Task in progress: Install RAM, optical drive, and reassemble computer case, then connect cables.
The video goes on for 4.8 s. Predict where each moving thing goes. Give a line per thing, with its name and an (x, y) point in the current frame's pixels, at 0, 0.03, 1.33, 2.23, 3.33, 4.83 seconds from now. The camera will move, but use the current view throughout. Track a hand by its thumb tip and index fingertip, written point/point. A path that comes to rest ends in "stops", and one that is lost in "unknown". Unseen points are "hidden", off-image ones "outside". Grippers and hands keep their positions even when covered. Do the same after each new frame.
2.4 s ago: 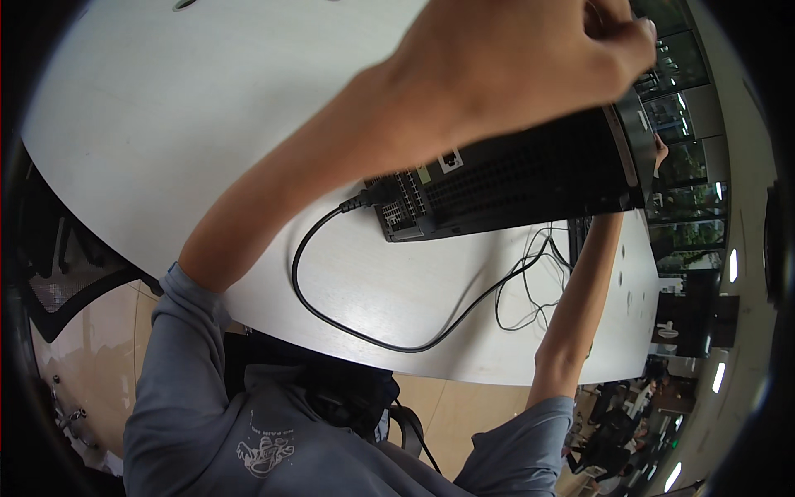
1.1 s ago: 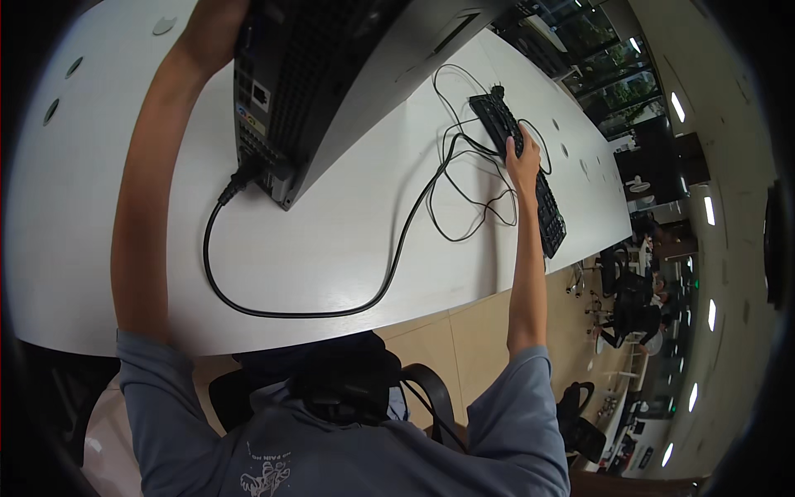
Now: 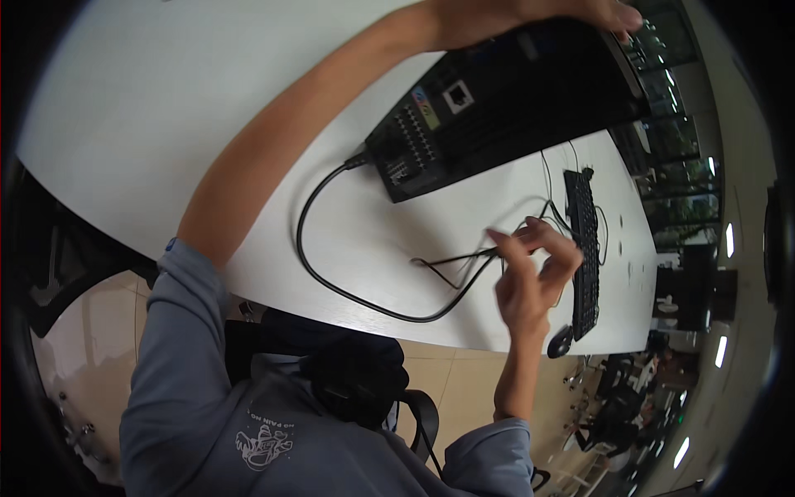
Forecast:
black mouse USB cable with plug: (487, 253) (472, 258) (400, 82) (440, 81) (413, 86) (413, 86)
left hand: (645, 21)/(619, 39) (645, 21)/(620, 42) (618, 69)/(602, 50) (620, 98)/(593, 49) (654, 97)/(609, 34) (596, 40)/(599, 22)
right hand: (504, 238)/(502, 222) (488, 239)/(481, 229) (426, 83)/(410, 50) (441, 88)/(434, 75) (484, 249)/(496, 279) (569, 204)/(571, 200)

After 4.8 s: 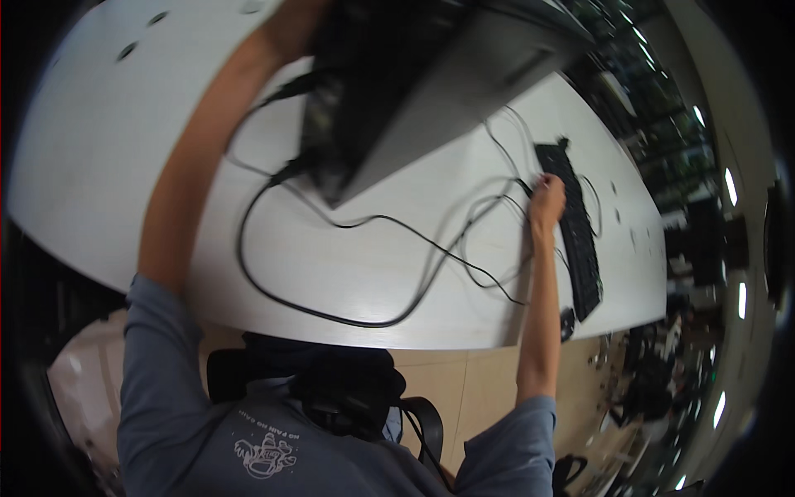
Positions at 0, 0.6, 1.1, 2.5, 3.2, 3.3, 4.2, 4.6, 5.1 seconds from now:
black keyboard USB cable with plug: (532, 190) (327, 244) (295, 177) (341, 108) (267, 35) outside (310, 88) (318, 81) (329, 73)
left hand: outside outside outside outside outside/(245, 54) unknown
right hand: (546, 179)/(548, 174) (319, 284)/(285, 267) (298, 189)/(321, 181) (308, 189)/(352, 192) (665, 38)/(639, 13) (666, 44)/(639, 20) (688, 90)/(683, 70) (719, 114)/(698, 88) unknown

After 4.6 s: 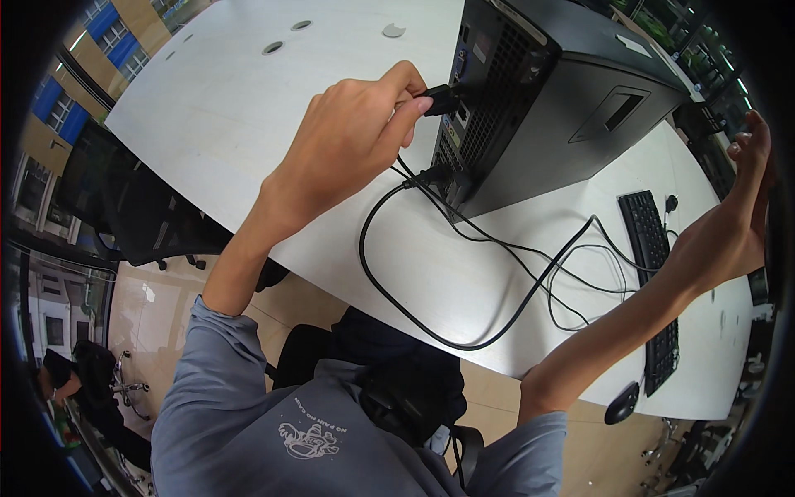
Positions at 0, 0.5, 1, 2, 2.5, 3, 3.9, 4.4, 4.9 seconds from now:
left hand: (423, 103)/(412, 109) (422, 97)/(418, 96) (404, 54)/(395, 76) (427, 143)/(421, 136) (431, 152)/(427, 139) (422, 147)/(420, 138) (430, 153)/(427, 139) (411, 126)/(414, 108) (400, 132)/(406, 109)

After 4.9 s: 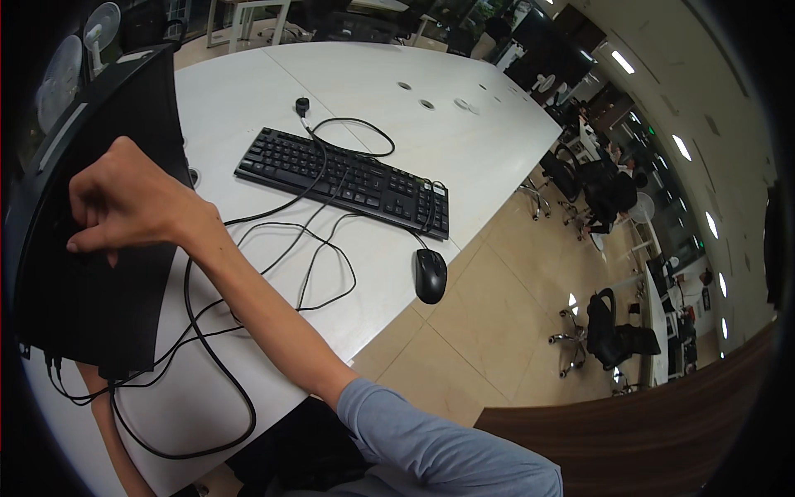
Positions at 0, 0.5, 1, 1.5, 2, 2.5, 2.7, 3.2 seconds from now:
left hand: (102, 324)/(88, 302) (112, 342)/(93, 313) (116, 312)/(112, 317) (111, 327)/(106, 314) (107, 332)/(104, 320) stops
right hand: (85, 248)/(98, 228) (83, 243)/(99, 223) (147, 147)/(160, 144) (108, 208)/(128, 192) (101, 213)/(120, 199) stops

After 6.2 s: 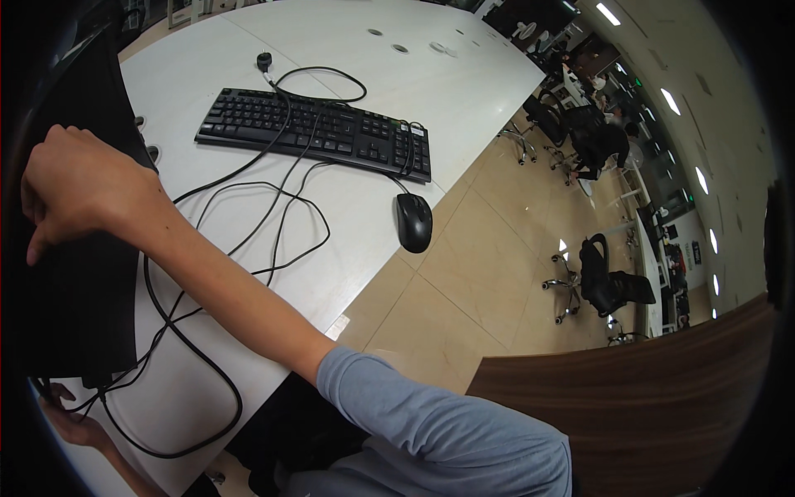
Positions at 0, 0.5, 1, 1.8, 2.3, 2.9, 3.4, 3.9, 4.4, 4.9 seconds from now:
thick black power cord: (237, 410) (237, 410) (237, 410) (237, 410) (237, 410) (260, 393) (255, 395) (252, 396) (254, 404) (243, 417)
right hand: (46, 272)/(51, 227) (47, 273)/(52, 228) (41, 265)/(47, 215) (54, 217)/(65, 184) (59, 221)/(70, 181) (56, 219)/(69, 186) (59, 201)/(70, 173) (80, 143)/(92, 124) (75, 163)/(85, 143) (58, 189)/(67, 168)

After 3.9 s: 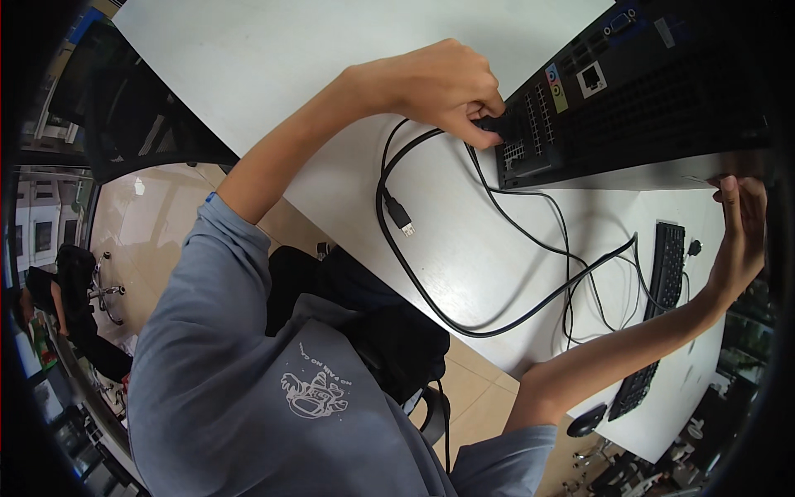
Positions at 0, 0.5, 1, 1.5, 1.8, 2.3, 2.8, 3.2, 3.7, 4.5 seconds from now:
thick black power cord: (479, 334) (473, 338) (465, 333) (466, 341) (466, 341) (466, 341) (447, 333) (439, 311) (435, 302) (441, 309)
left hand: (483, 135)/(456, 114) (490, 148)/(472, 118) (480, 139)/(458, 114) (389, 115)/(381, 109) (297, 250)/(289, 247) (286, 250)/(279, 245) (280, 245)/(279, 250) (276, 250)/(279, 253) (269, 252)/(274, 256) (269, 251)/(273, 255)
right hand: (723, 172)/(727, 179) (715, 169)/(721, 177) (715, 161)/(721, 170) (724, 156)/(727, 170) (719, 167)/(722, 153) (587, 258)/(603, 250) (493, 146)/(460, 128) (510, 124)/(485, 131) (516, 126)/(475, 130) (510, 131)/(467, 137)

